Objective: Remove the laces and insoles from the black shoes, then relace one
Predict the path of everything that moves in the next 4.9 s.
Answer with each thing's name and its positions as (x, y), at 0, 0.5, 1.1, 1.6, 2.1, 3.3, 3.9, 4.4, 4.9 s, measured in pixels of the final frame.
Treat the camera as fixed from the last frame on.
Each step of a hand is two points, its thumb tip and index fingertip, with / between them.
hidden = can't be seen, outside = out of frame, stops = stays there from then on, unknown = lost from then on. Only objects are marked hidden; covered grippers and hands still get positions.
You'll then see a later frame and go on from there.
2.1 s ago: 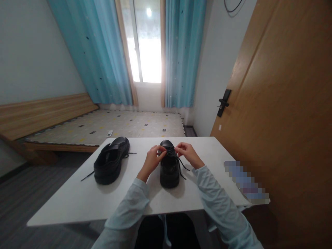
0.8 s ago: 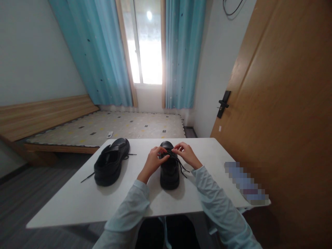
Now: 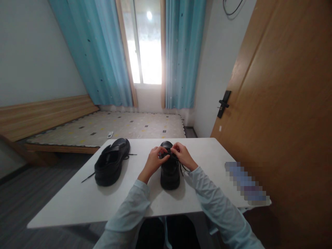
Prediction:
right hand: (170, 149)/(173, 150) (174, 149)/(176, 145) (174, 148)/(176, 146) (177, 148)/(175, 148) (179, 147)/(177, 148) (171, 155)/(173, 152) stops

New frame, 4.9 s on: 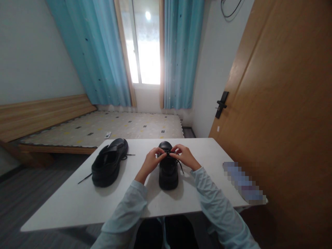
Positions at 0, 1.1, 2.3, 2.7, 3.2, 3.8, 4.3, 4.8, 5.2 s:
left hand: (166, 154)/(164, 155) (164, 152)/(160, 151) (163, 154)/(161, 152) (160, 154)/(160, 153) (154, 148)/(153, 147) (158, 151)/(161, 151) (162, 154)/(162, 152) stops

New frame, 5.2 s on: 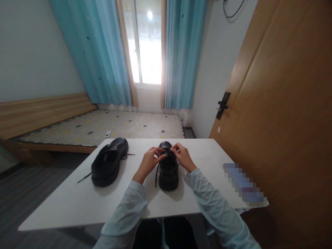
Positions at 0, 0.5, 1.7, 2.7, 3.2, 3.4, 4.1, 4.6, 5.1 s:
left hand: (165, 156)/(164, 152) (162, 154)/(164, 153) (159, 152)/(164, 152) (159, 153)/(164, 152) (159, 152)/(164, 152) (159, 152)/(163, 152) (161, 153)/(164, 152) stops
right hand: (172, 149)/(172, 151) (172, 152)/(172, 145) (174, 151)/(175, 152) (179, 144)/(182, 147) (180, 145)/(181, 146) (180, 145)/(181, 146) (174, 150)/(176, 148) (169, 159)/(169, 147) (170, 158)/(169, 147)

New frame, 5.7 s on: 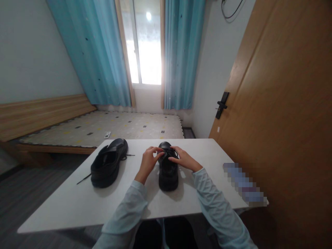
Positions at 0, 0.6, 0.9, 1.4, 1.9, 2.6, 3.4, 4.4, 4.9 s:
black shoelace: (167, 152) (167, 151) (166, 151) (165, 152) (164, 151) (161, 150) (161, 150) (160, 149) (166, 152)
left hand: (163, 152)/(162, 151) (161, 150)/(161, 151) (162, 151)/(162, 152) (162, 152)/(160, 151) (159, 153)/(160, 150) (155, 149)/(151, 148) (154, 146)/(151, 145) (153, 145)/(151, 144) (154, 146)/(156, 146)

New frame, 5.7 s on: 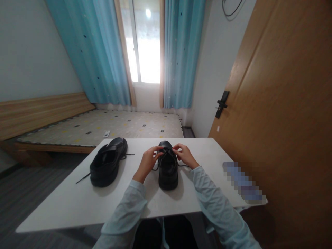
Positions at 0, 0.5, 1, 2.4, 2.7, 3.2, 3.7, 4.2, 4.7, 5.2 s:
black shoelace: (169, 150) (170, 150) (170, 150) (173, 149) (175, 147) (175, 147) (176, 146) (176, 144) (172, 149) (167, 148)
right hand: (172, 150)/(173, 150) (172, 148)/(174, 149) (173, 149)/(174, 145) (179, 149)/(179, 149) (183, 145)/(185, 145) (185, 141)/(187, 142) (185, 140)/(186, 140) (186, 140)/(186, 140) (179, 145)/(180, 140) (167, 160)/(168, 145)

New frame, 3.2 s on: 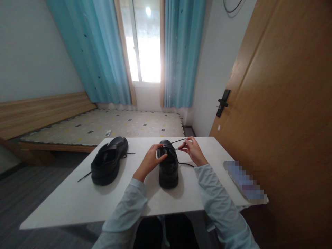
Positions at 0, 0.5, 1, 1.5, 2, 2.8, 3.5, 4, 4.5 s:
black shoelace: (175, 146) (176, 145) (176, 143) (173, 148) (167, 147) (165, 146) (164, 146) (164, 146) (161, 145)
left hand: (165, 155)/(164, 146) (166, 155)/(164, 146) (165, 154)/(164, 147) (165, 153)/(163, 146) (160, 149)/(160, 149) (160, 146)/(160, 148) (160, 147)/(158, 145) (158, 147)/(158, 146) (155, 144)/(155, 144)
right hand: (185, 140)/(187, 141) (185, 139)/(186, 139) (186, 139)/(186, 139) (180, 144)/(180, 139) (167, 158)/(168, 144) stops

